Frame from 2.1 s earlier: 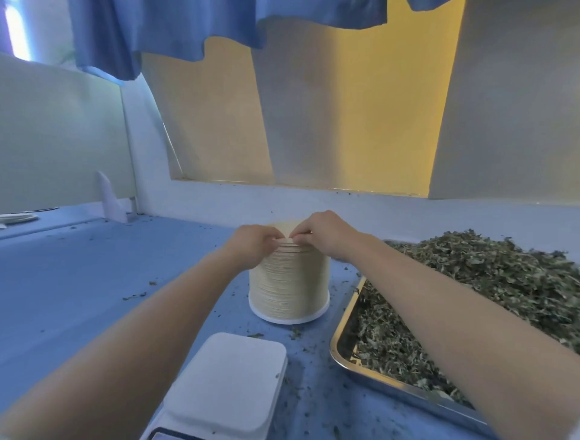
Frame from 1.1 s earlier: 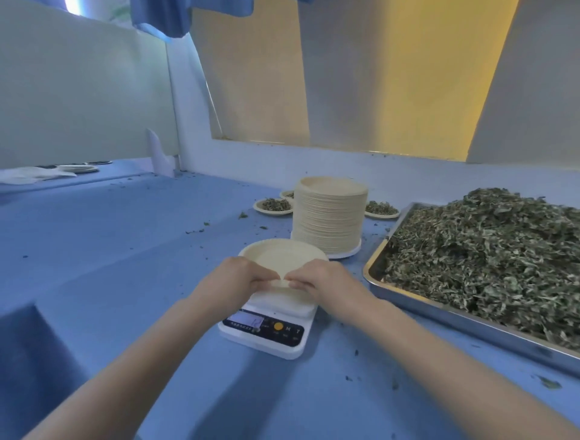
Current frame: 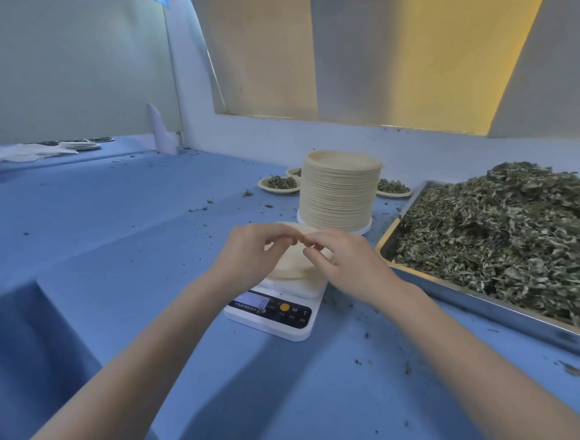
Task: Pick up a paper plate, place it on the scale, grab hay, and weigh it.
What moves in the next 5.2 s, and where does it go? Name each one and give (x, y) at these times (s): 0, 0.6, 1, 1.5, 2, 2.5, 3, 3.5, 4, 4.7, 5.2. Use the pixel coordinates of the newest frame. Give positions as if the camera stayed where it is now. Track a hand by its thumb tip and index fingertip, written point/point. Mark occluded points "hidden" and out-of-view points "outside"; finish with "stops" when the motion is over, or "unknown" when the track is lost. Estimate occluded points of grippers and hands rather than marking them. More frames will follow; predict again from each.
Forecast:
beige paper plate: (290, 252) (290, 252) (290, 252) (290, 252) (290, 252) (290, 252) (290, 252) (290, 252) (290, 252) (288, 253) (263, 180)
handful of hay: hidden hidden (430, 249) (428, 254) (436, 259) (446, 224) (299, 203) (285, 244) (285, 244) (286, 246) (261, 174)
left hand: (292, 236)/(311, 240) (415, 264)/(417, 251) (409, 260)/(426, 237) (411, 275)/(414, 242) (426, 277)/(430, 256) (434, 241)/(453, 220) (294, 222)/(311, 205) (264, 218)/(285, 204) (255, 221)/(266, 211) (247, 229)/(249, 240) (220, 166)/(218, 174)
right hand: (304, 246)/(294, 236) (447, 277)/(463, 267) (430, 266)/(421, 233) (449, 246)/(412, 238) (435, 282)/(423, 252) (445, 242)/(432, 205) (304, 224)/(289, 210) (297, 224)/(286, 209) (287, 212)/(302, 227) (313, 231)/(330, 246) (304, 174)/(305, 184)

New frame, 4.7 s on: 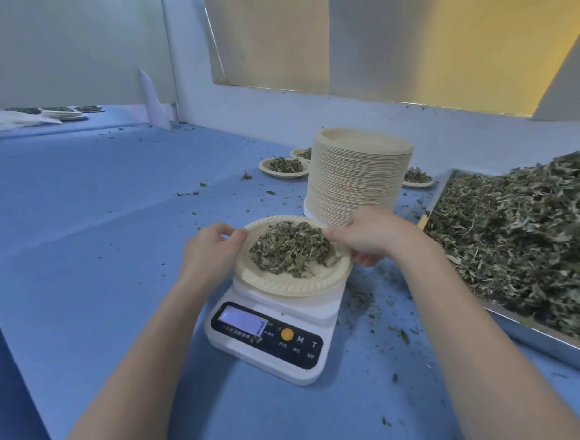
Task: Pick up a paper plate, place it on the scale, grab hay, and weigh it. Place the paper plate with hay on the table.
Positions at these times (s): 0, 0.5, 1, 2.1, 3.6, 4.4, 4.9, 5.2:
beige paper plate: (293, 256) (263, 162) (305, 87) (337, 177) hidden hidden hidden hidden
beige paper plate: (364, 142) (364, 142) (364, 142) (364, 142) (361, 139) (320, 200) (290, 250) (289, 254)
handful of hay: (290, 247) (262, 155) (304, 81) (337, 176) hidden hidden hidden hidden
left hand: (243, 224)/(244, 237) (209, 142)/(204, 153) (266, 76)/(267, 86) (319, 179)/(318, 182) (350, 139)/(354, 141) (306, 225)/(314, 221) (275, 280)/(287, 270) (255, 228)/(271, 226)
right hand: (325, 229)/(345, 250) (318, 157)/(318, 169) (341, 86)/(343, 95) (370, 179)/(371, 178) (372, 145)/(366, 154) (343, 225)/(328, 224) (300, 278)/(291, 273) (302, 231)/(292, 237)

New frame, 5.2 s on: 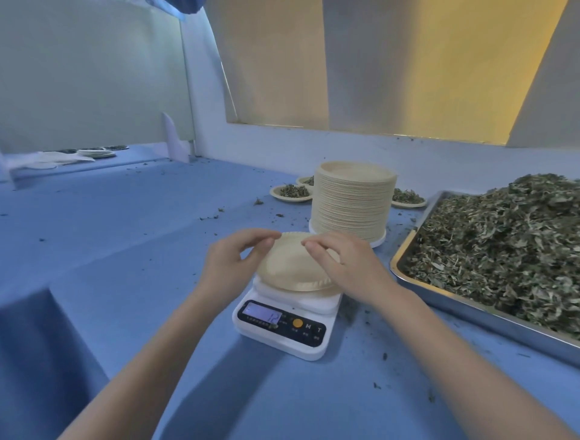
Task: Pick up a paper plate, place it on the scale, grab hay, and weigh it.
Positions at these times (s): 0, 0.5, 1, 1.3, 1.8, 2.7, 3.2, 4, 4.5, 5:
handful of hay: hidden hidden hidden hidden (446, 266) (431, 230) (305, 235) (299, 257) stops
left hand: (271, 240)/(283, 237) (252, 237)/(253, 228) (341, 227)/(350, 218) (433, 254)/(438, 239) (437, 289)/(435, 263) (423, 255)/(428, 237) (306, 245)/(310, 216) (271, 221)/(283, 217) (272, 233)/(283, 226) (399, 230)/(403, 216)
right hand: (307, 241)/(299, 247) (305, 241)/(299, 247) (343, 221)/(340, 233) (443, 253)/(437, 248) (446, 291)/(446, 268) (429, 249)/(421, 228) (307, 250)/(297, 223) (310, 222)/(298, 220) (309, 228)/(300, 226) (405, 229)/(402, 230)

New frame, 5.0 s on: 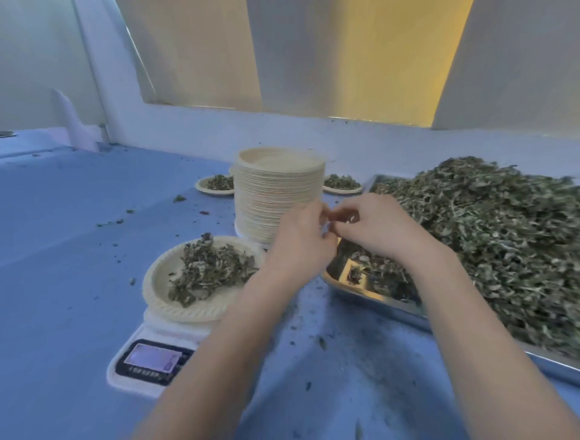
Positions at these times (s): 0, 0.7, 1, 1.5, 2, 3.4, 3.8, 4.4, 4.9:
small bunch of hay: hidden (390, 265) (388, 266) (334, 217) (210, 257) hidden hidden hidden hidden
pinch of hay: hidden hidden hidden hidden hidden (198, 254) (215, 221) (204, 218) (254, 224)
left hand: (326, 228)/(330, 211) (376, 274)/(371, 250) (376, 278)/(377, 269) (322, 230)/(334, 214) (198, 239)/(208, 205) (165, 242)/(174, 235) (164, 240)/(173, 231) (171, 239)/(179, 232) (216, 235)/(228, 224)
right hand: (333, 226)/(331, 226) (390, 295)/(379, 263) (390, 292)/(380, 279) (326, 239)/(328, 234) (212, 269)/(217, 236) (175, 270)/(181, 244) (194, 212)/(203, 212) (193, 196)/(195, 207) (236, 204)/(244, 217)

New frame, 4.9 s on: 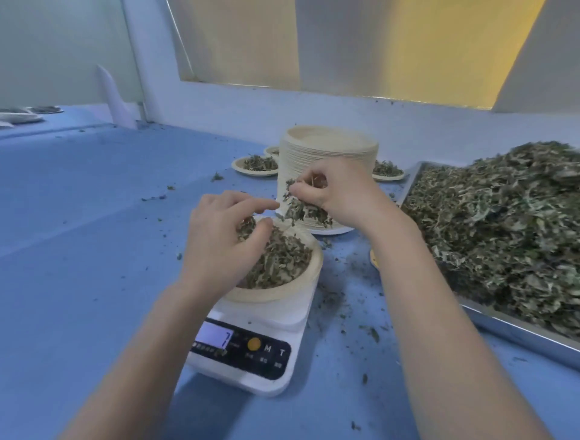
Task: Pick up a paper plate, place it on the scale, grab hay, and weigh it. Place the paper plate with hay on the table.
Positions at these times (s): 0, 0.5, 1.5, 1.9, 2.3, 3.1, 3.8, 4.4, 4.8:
beige paper plate: (265, 259) (265, 259) (264, 257) (228, 174) (259, 80) (331, 113) (374, 185) (367, 186) (377, 190)
handful of hay: (270, 256) (270, 256) (266, 253) (231, 168) (259, 74) (332, 111) (375, 184) (368, 184) (377, 188)
left hand: (270, 215)/(281, 204) (412, 230)/(427, 238) (198, 243)/(203, 242) (146, 173)/(160, 177) (169, 82)/(187, 92) (296, 110)/(301, 105) (338, 174)/(344, 179) (335, 168)/(331, 177) (337, 166)/(335, 174)
right hand: (288, 183)/(295, 197) (407, 215)/(403, 221) (315, 231)/(322, 247) (303, 147)/(296, 165) (336, 71)/(343, 77) (363, 108)/(362, 119) (404, 178)/(405, 184) (398, 175)/(394, 175) (391, 168)/(379, 174)

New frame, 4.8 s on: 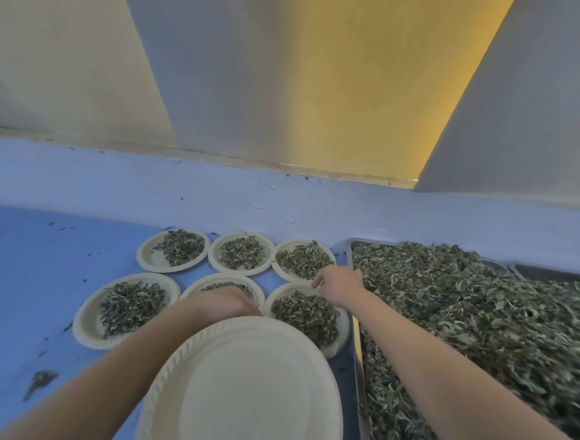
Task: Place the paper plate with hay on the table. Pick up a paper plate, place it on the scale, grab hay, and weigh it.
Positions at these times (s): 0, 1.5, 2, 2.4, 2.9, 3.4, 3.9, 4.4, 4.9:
beige paper plate: (243, 392) outside outside outside outside stops
left hand: (258, 321)/(256, 329) outside unknown
right hand: (325, 282)/(310, 287) (356, 416)/outside outside outside outside outside unknown

